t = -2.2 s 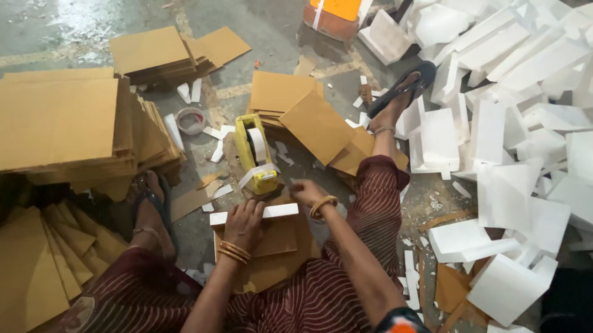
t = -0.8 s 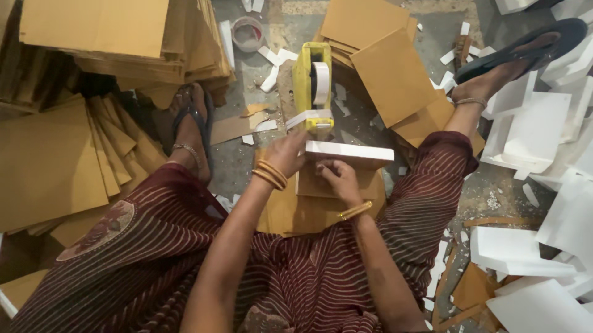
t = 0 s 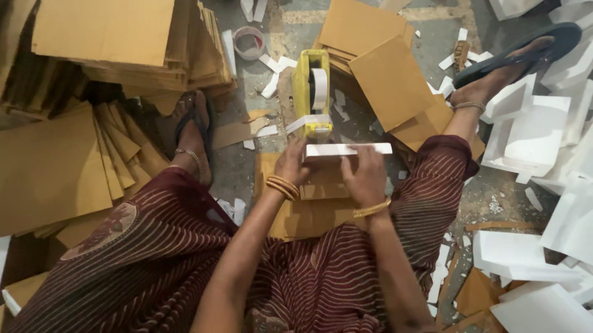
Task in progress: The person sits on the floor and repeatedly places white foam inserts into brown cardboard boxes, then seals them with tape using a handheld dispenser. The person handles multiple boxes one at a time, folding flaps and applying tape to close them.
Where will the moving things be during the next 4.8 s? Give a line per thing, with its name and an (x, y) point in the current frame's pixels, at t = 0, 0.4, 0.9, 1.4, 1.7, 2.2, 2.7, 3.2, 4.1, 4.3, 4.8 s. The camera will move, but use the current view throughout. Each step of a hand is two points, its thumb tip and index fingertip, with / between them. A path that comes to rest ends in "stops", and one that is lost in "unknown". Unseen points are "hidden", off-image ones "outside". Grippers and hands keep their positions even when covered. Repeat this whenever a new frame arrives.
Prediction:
foam corner piece with taped brown cardboard: (343, 168) (340, 179) (341, 181) (343, 189) (345, 185) (375, 156) (287, 173) (290, 175) (291, 173) (289, 174) (296, 179)
left hand: (310, 166)/(304, 135) (312, 172)/(307, 155) (306, 172)/(305, 150) (315, 176)/(310, 160) (307, 172)/(310, 158) (346, 162)/(337, 137) (290, 159)/(295, 147) (294, 158)/(297, 147) (295, 160)/(300, 147) (294, 160)/(299, 145) (301, 167)/(306, 152)
right hand: (345, 160)/(352, 149) (344, 172)/(343, 150) (318, 153)/(319, 150) (337, 156)/(343, 151) (335, 166)/(339, 148) (387, 167)/(394, 155) (350, 177)/(352, 167) (330, 123)/(329, 124) (345, 156)/(342, 142) (322, 146)/(323, 153) (328, 157)/(319, 153)

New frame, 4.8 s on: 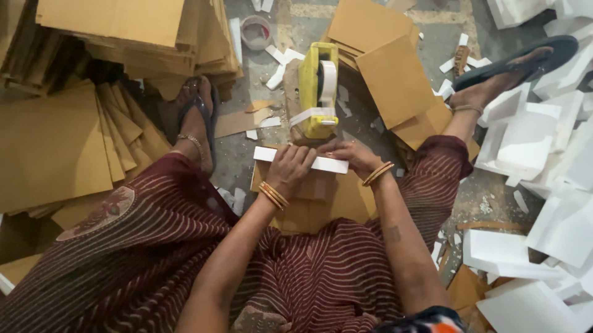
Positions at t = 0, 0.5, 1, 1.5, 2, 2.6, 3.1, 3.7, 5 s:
foam corner piece with taped brown cardboard: (298, 175) (299, 175) (335, 170) (338, 170) (342, 162) (345, 167) (341, 173) (337, 182) (340, 178)
left hand: (305, 164)/(311, 149) (308, 165)/(314, 151) (291, 160)/(299, 136) (295, 157)/(304, 139) (318, 157)/(316, 140) (305, 164)/(309, 136) (298, 163)/(306, 143) (303, 165)/(308, 155) (310, 165)/(313, 142)
right hand: (331, 154)/(322, 150) (335, 166)/(336, 149) (386, 148)/(374, 126) (330, 159)/(327, 157) (319, 167)/(316, 166) (327, 138)/(328, 138) (321, 139)/(324, 145) (335, 159)/(342, 157) (348, 180)/(344, 156)

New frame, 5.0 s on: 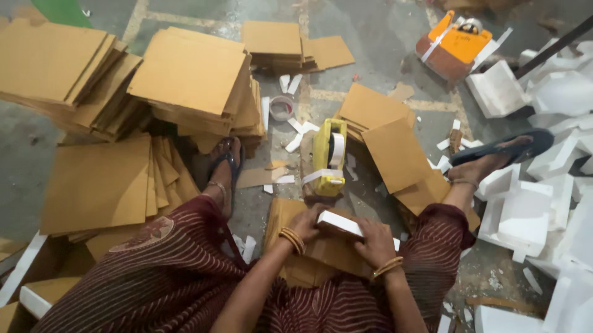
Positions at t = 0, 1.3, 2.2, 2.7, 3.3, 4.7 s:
foam corner piece with taped brown cardboard: (350, 242) outside hidden hidden hidden hidden
white L-shaped foam insert: (510, 320) (510, 320) (463, 226) (401, 233) (405, 240) (362, 260)
brown cardboard backing sheet: (359, 259) (359, 259) (359, 259) (338, 252) (338, 249) (325, 240)
left hand: (323, 228)/(327, 206) (326, 251)/(330, 227) (316, 230)/(321, 213) (333, 246)/(329, 213) (334, 233)/(324, 210) (311, 223)/(308, 214)
right hand: (358, 246)/(355, 221) (500, 309)/(522, 312) (446, 261)/(470, 263) (364, 261)/(369, 244) (375, 266)/(368, 239) (349, 295)/(331, 266)

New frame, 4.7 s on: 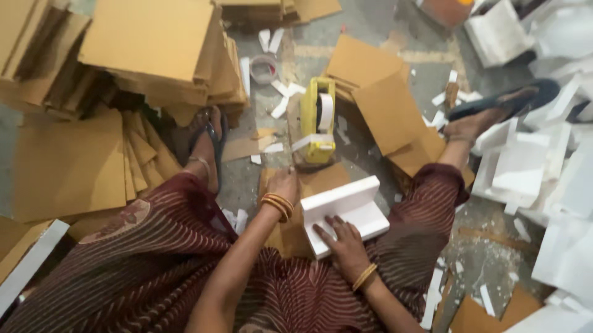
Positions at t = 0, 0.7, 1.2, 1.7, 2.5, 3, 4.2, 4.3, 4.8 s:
white L-shaped foam insert: (345, 216) (317, 201) (315, 202) (305, 197) (299, 190) (307, 194) (311, 191) (309, 192) (270, 183)
creased brown cardboard sheet: (389, 114) (389, 114) (389, 114) (389, 114) (389, 114) (389, 114) (393, 102) (401, 106) (323, 214)
brown cardboard backing sheet: (310, 199) (313, 179) (311, 181) (309, 177) (300, 169) (308, 172) hidden hidden hidden
left hand: (296, 183)/(292, 174) (312, 189)/(315, 181) (316, 198)/(312, 181) (312, 191)/(309, 173) (288, 189)/(280, 155) (285, 193)/(280, 175) (317, 191)/(305, 178) (316, 191)/(304, 178) (307, 182)/(304, 178)
right hand: (334, 250)/(316, 224) (282, 239)/(280, 213) (348, 200)/(371, 178) (322, 196)/(336, 178) (322, 188)/(333, 174) (322, 192)/(345, 168) (394, 134)/(396, 117) (408, 126)/(410, 114) (345, 233)/(331, 216)

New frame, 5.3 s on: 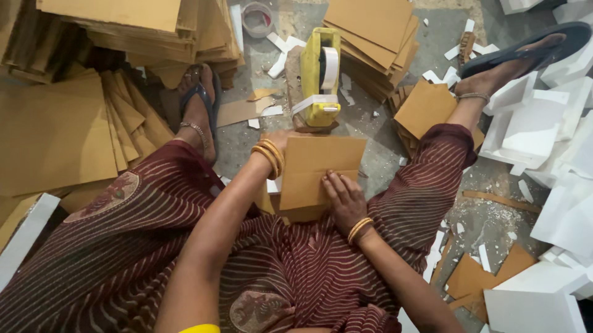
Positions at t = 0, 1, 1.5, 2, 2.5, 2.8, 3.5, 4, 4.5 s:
white L-shaped foam insert: (273, 183) (318, 146) (317, 142) (314, 142) (315, 142) (315, 147) (314, 141) (311, 140) (291, 141)
creased brown cardboard sheet: (321, 173) (305, 174) (309, 172) (306, 172) (307, 172) (308, 171) (308, 164) (308, 162) (292, 162)
left hand: (307, 143)/(310, 139) (299, 159)/(302, 134) (302, 159)/(302, 134) (300, 160)/(301, 130) (301, 161)/(301, 130) (298, 159)/(300, 137) (294, 147)/(298, 132) (280, 157)/(277, 139) (292, 142)/(292, 127)
right hand: (336, 195)/(326, 177) (310, 195)/(304, 167) (312, 198)/(309, 166) (329, 180)/(333, 154) (327, 159)/(351, 140) (332, 163)/(350, 157) (328, 147)/(341, 128) (330, 147)/(345, 131) (317, 154)/(329, 136)

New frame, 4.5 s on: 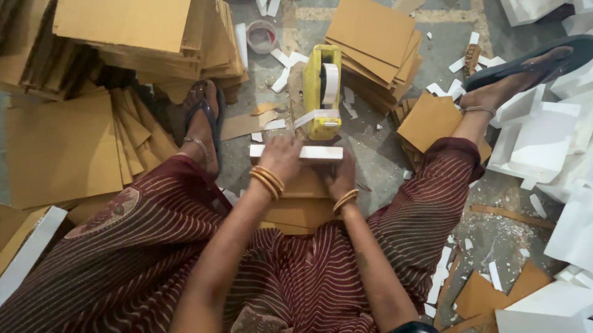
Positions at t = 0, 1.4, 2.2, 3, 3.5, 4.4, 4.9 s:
white L-shaped foam insert: (296, 154) (300, 152) (304, 159) (327, 162) (337, 160) (354, 155) (354, 154)
creased brown cardboard sheet: (296, 177) (300, 174) (302, 178) (321, 183) (330, 181) (348, 179) (346, 178)
left hand: (297, 156)/(297, 142) (301, 154)/(305, 139) (305, 163)/(313, 147) (291, 157)/(302, 143) (299, 162)/(309, 145) (330, 162)/(317, 145) (314, 168)/(311, 140)
right hand: (322, 168)/(335, 150) (337, 167)/(343, 158) (338, 152)/(330, 149) (363, 175)/(362, 156) (329, 112)/(329, 116) (325, 172)/(321, 171) (328, 137)/(330, 137)

